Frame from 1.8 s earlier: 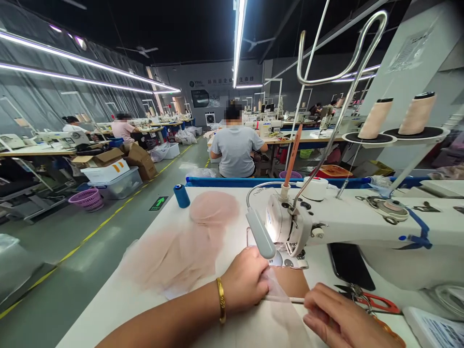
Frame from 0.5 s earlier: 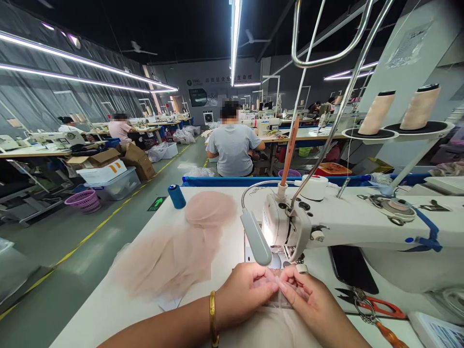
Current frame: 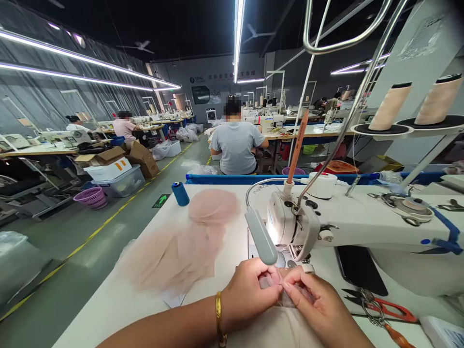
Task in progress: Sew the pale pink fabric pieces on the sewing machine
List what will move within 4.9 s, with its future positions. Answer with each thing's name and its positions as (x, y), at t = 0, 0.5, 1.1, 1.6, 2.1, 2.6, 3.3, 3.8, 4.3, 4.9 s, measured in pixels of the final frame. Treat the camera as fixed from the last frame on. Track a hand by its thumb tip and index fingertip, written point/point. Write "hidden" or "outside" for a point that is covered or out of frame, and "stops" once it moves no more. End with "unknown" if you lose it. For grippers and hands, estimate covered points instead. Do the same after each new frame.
sheer pale pink fabric piece: (280, 313) (280, 311) (280, 314) (281, 316) (279, 313) (279, 303) (280, 294) (283, 304) (280, 268) (280, 269)
left hand: (281, 290)/(275, 286) (279, 293)/(274, 286) (280, 295)/(275, 287) (280, 293)/(277, 281) (272, 282)/(268, 282) (274, 280)/(270, 289) (271, 277)/(270, 276) (270, 308)/(266, 302) (267, 278)/(272, 277) (271, 273)/(273, 279)
right hand: (285, 281)/(286, 296) (285, 283)/(287, 298) (284, 284)/(287, 301) (285, 285)/(286, 299) (282, 277)/(286, 291) (285, 276)/(276, 278) (288, 273)/(275, 263) (291, 320)/(284, 299) (293, 275)/(288, 273) (294, 273)/(289, 274)

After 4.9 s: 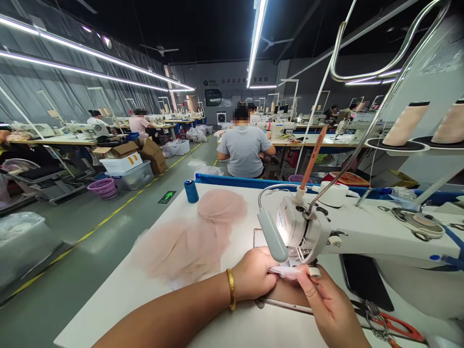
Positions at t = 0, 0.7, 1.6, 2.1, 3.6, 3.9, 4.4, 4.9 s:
sheer pale pink fabric piece: (286, 271) (285, 299) (280, 272) (285, 281) (278, 273) (273, 264) (285, 287) (282, 298)
left hand: (276, 274)/(278, 279) (276, 306)/(262, 307) (280, 275)/(278, 278) (267, 295)/(263, 302) (272, 270)/(271, 278) (280, 286)/(269, 257) (290, 341)/(267, 302) (278, 301)/(266, 299)
right hand: (300, 276)/(294, 276) (293, 303)/(295, 314) (291, 277)/(283, 275) (295, 295)/(287, 299) (294, 280)/(282, 265) (294, 278)/(283, 262) (309, 281)/(295, 281) (302, 297)/(283, 289)

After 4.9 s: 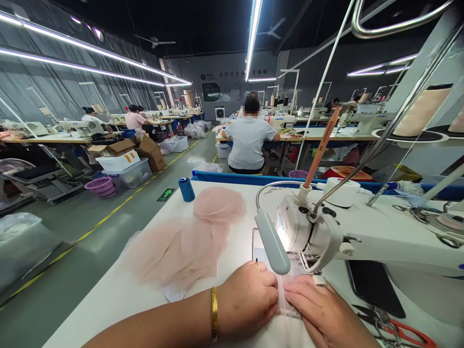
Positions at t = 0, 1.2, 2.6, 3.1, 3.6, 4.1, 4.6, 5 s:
sheer pale pink fabric piece: (283, 305) (283, 291) (273, 269) (240, 303) (268, 304) (269, 319) (274, 318) (277, 322)
left hand: (278, 308)/(266, 307) (276, 298)/(267, 302) (265, 272)/(253, 278) (246, 270)/(243, 264) (265, 284)/(264, 280) (277, 293)/(275, 290) (281, 292)/(270, 292) (281, 298)/(273, 293)
right hand: (305, 304)/(284, 296) (309, 300)/(286, 293) (300, 292)/(279, 276) (260, 313)/(244, 313) (286, 295)/(289, 316) (285, 288)/(286, 291) (285, 288)/(285, 298) (289, 288)/(290, 304)

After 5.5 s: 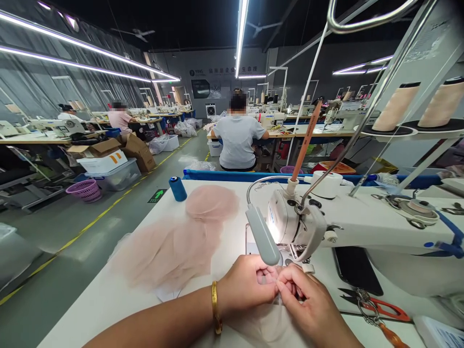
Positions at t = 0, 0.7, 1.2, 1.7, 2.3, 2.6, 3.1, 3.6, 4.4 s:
sheer pale pink fabric piece: (273, 315) (269, 315) (272, 315) (272, 311) (277, 301) (275, 292) (274, 284) (271, 281) (271, 267)
left hand: (279, 294)/(274, 285) (275, 294)/(277, 284) (275, 295)/(269, 287) (267, 280)/(272, 272) (272, 286)/(268, 291) (270, 283)/(265, 285) (269, 279)/(266, 278) (258, 293)/(262, 292) (260, 266)/(265, 274)
right hand: (281, 280)/(282, 295) (281, 281)/(284, 298) (281, 281)/(286, 298) (280, 277)/(285, 289) (281, 274)/(276, 281) (283, 276)/(275, 274) (284, 272)/(273, 265) (284, 284)/(275, 288) (286, 269)/(276, 259)

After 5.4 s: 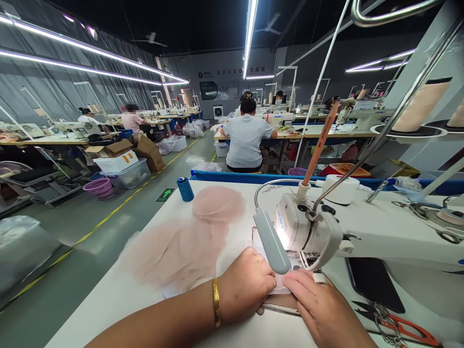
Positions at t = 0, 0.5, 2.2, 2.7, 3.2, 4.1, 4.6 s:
sheer pale pink fabric piece: (280, 284) (280, 280) hidden hidden (279, 263) (284, 283) (282, 280)

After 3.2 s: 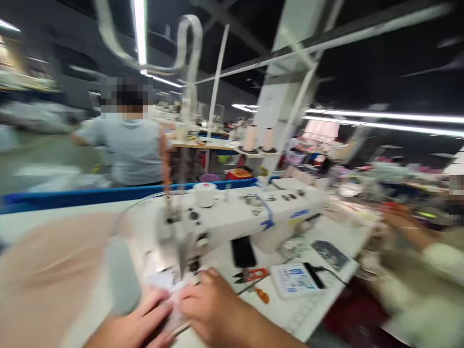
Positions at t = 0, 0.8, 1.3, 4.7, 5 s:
sheer pale pink fabric piece: (173, 295) (179, 315) (175, 314) hidden hidden
right hand: (181, 323)/(185, 322) (198, 315)/(177, 322) (198, 312)/(177, 322) unknown

